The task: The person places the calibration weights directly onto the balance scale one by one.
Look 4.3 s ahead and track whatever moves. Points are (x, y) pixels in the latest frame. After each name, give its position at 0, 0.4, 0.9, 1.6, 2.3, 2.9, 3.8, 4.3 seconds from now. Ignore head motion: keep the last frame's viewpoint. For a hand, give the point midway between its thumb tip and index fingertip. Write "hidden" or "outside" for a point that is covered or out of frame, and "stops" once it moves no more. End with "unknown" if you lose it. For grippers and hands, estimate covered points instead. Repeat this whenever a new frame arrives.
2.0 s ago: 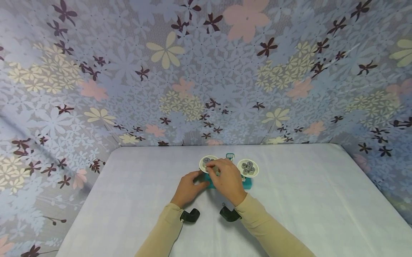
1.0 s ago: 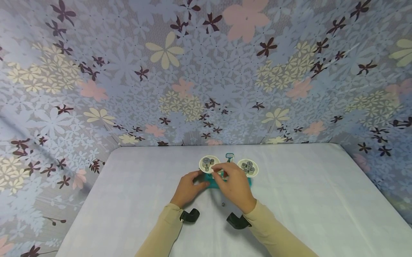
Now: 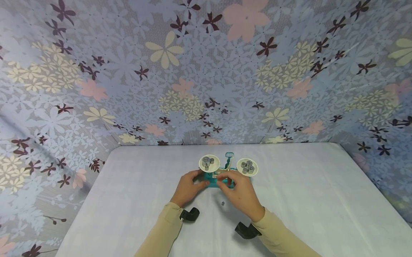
right hand: (221, 180) (223, 184) (226, 187) (229, 190) (229, 192) (228, 195) (227, 200) (227, 201)

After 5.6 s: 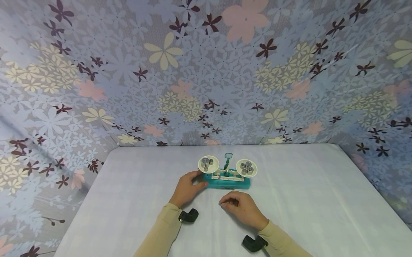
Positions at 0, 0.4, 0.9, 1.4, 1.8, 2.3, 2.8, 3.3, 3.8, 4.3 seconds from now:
small silver calibration weight: (221, 205) (221, 204) (221, 203) (221, 200) (221, 197) (221, 194) (220, 192) (219, 188) (218, 185) (216, 179)
right hand: (226, 202) (225, 201) (225, 200) (226, 198) (226, 196) (226, 193) (225, 191) (224, 188) (223, 184) (221, 180)

